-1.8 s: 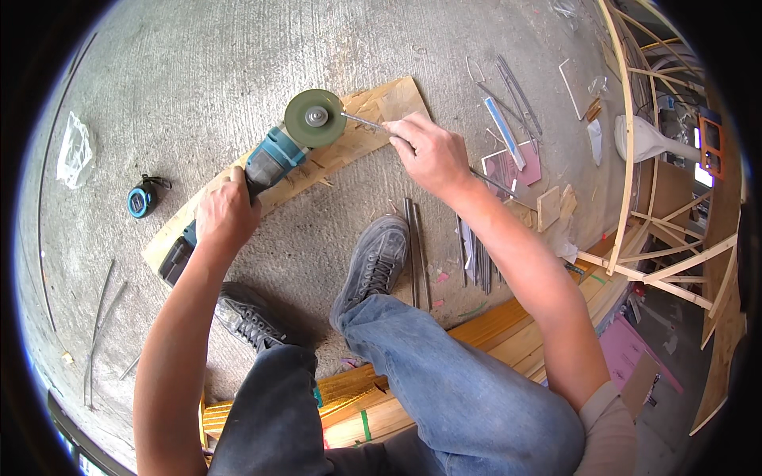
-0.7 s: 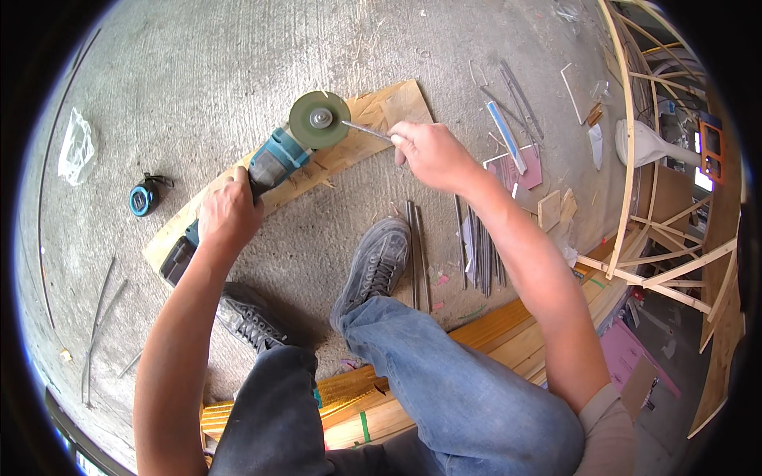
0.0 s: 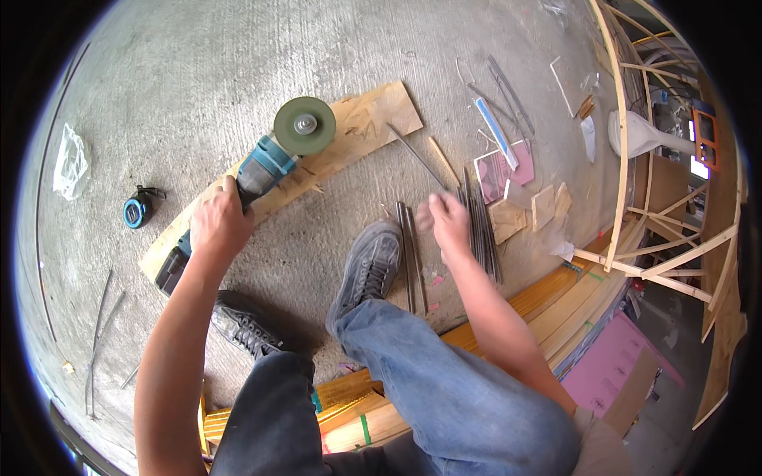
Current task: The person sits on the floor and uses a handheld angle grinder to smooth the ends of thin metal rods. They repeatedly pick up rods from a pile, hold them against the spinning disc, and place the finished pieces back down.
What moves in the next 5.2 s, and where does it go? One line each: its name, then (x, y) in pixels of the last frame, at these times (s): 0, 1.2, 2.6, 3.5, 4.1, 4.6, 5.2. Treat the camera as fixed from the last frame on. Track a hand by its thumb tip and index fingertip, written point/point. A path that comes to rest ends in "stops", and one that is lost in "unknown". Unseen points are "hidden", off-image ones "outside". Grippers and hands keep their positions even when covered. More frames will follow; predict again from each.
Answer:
thin metal rod: (438, 182) (422, 141) (420, 151) (416, 157) stops
right hand: (431, 195)/(429, 195) (390, 135)/(388, 121) (390, 146)/(384, 138) (387, 151)/(379, 140) (386, 154)/(378, 143) (386, 148)/(380, 140) (387, 149)/(386, 144)

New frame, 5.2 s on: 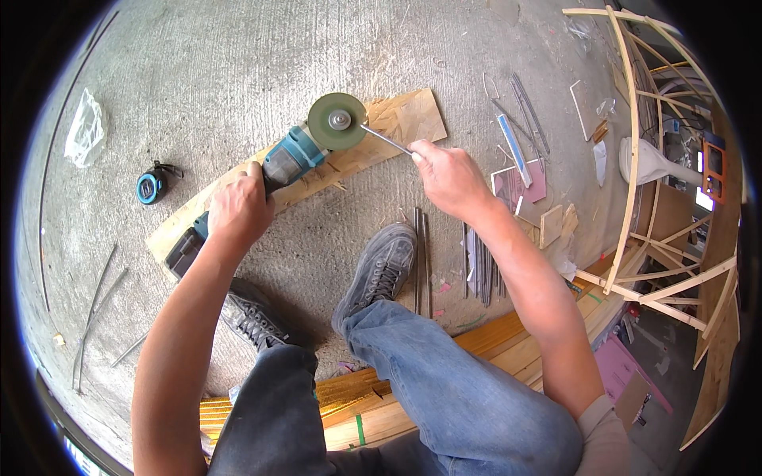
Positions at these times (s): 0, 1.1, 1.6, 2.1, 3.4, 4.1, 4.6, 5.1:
thin metal rod: (429, 265) (430, 267) (460, 215) (450, 157) (446, 159) (444, 161) (440, 168) (443, 158)
right hand: (415, 155)/(414, 150) (421, 260)/(428, 256) (445, 206)/(441, 197) (419, 152)/(417, 136) (420, 149)/(414, 138) (423, 152)/(414, 141) (417, 156)/(413, 146) (421, 149)/(420, 135)

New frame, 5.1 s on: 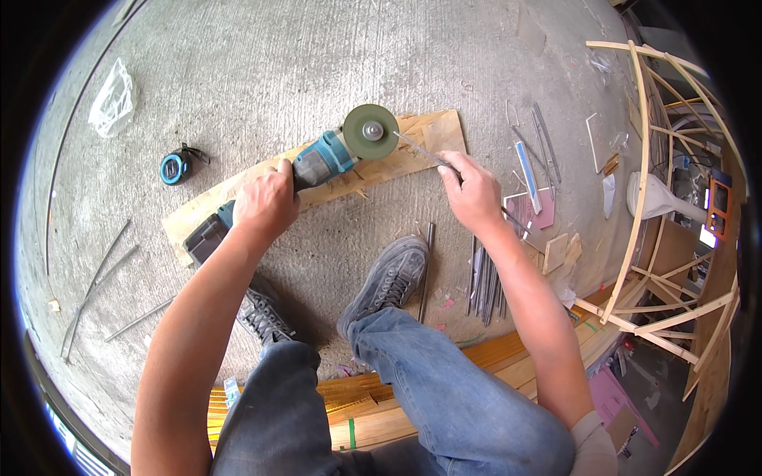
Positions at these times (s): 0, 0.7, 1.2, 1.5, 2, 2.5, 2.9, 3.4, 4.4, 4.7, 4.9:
thin metal rod: (468, 178) (465, 184) (467, 187) (457, 193) (509, 114) (488, 80) (484, 75) (526, 125) (483, 206) (475, 205) (486, 205)
right hand: (444, 167)/(444, 154) (443, 168)/(440, 160) (442, 170)/(438, 171) (442, 170)/(432, 177) (460, 119)/(456, 120) (432, 109)/(430, 110) (431, 106)/(431, 110) (523, 112)/(521, 103) (472, 197)/(483, 195) (475, 189)/(483, 191) (475, 187)/(484, 188)

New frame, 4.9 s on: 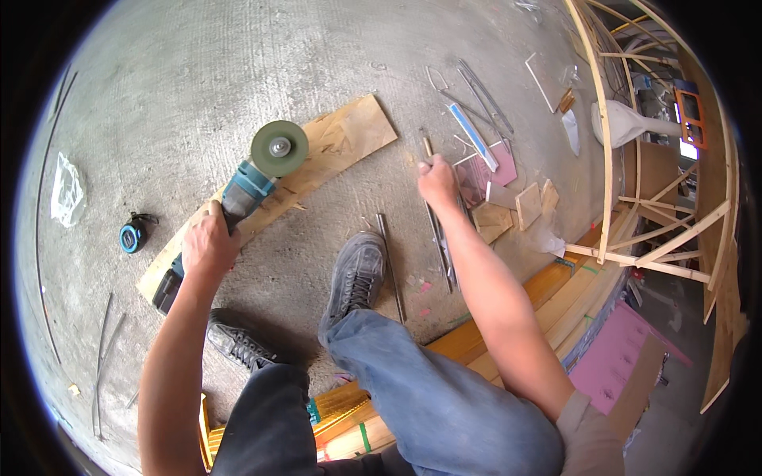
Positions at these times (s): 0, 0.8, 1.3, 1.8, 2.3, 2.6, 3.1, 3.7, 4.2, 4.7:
thin metal rod: (437, 178) (387, 159) (388, 155) (388, 153) (395, 155) (395, 159) (395, 164) (395, 151) (394, 158) (396, 163)
right hand: (419, 164)/(430, 162) (363, 156)/(359, 142) (361, 152)/(355, 142) (359, 152)/(351, 143) (361, 153)/(350, 143) (362, 154)/(353, 146) (361, 156)/(358, 152) (364, 148)/(357, 137) (362, 153)/(353, 146) (365, 155)/(358, 148)

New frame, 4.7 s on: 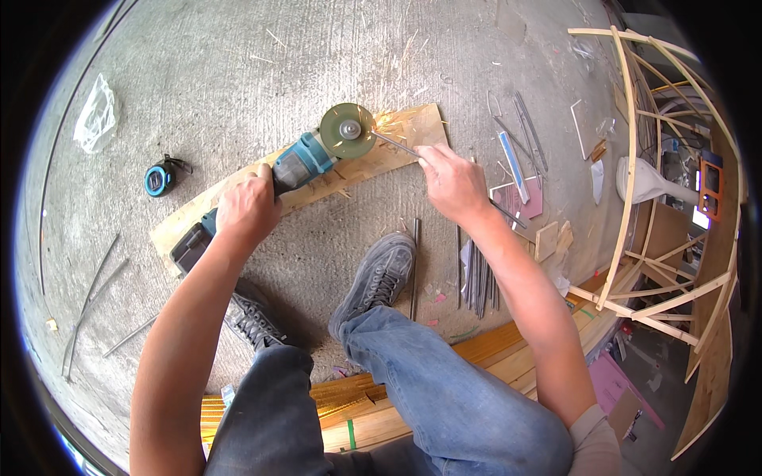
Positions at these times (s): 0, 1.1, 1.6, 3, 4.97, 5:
thin metal rod: (418, 270) (418, 270) (429, 272) (469, 176) (448, 170) (448, 170)
right hand: (425, 160)/(420, 152) (423, 259)/(430, 257) (417, 264)/(422, 261) (430, 162)/(424, 156) (422, 163)/(422, 148) (423, 162)/(423, 146)

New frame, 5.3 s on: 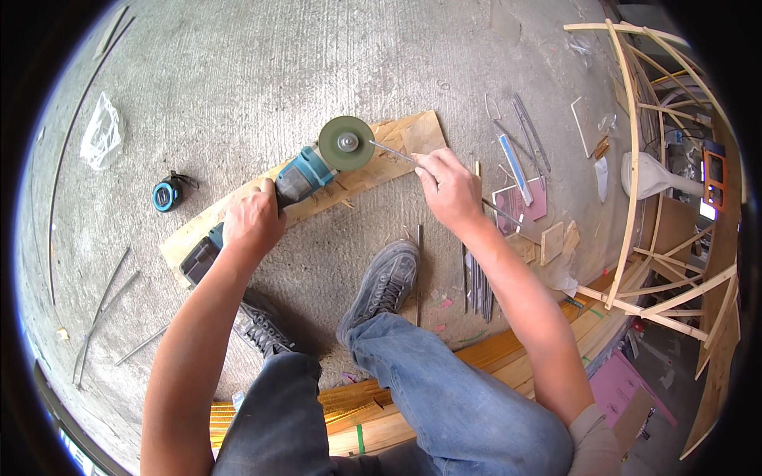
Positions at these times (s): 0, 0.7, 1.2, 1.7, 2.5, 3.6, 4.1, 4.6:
thin metal rod: (450, 180) (452, 187) (450, 187) (448, 192) (457, 221) (447, 171) (450, 180) (455, 188)
right hand: (422, 169)/(417, 159) (424, 172)/(420, 167) (420, 169)/(424, 172) (420, 163)/(417, 171) (441, 205)/(452, 198) (423, 167)/(424, 160) (425, 174)/(425, 168) (426, 175)/(429, 174)

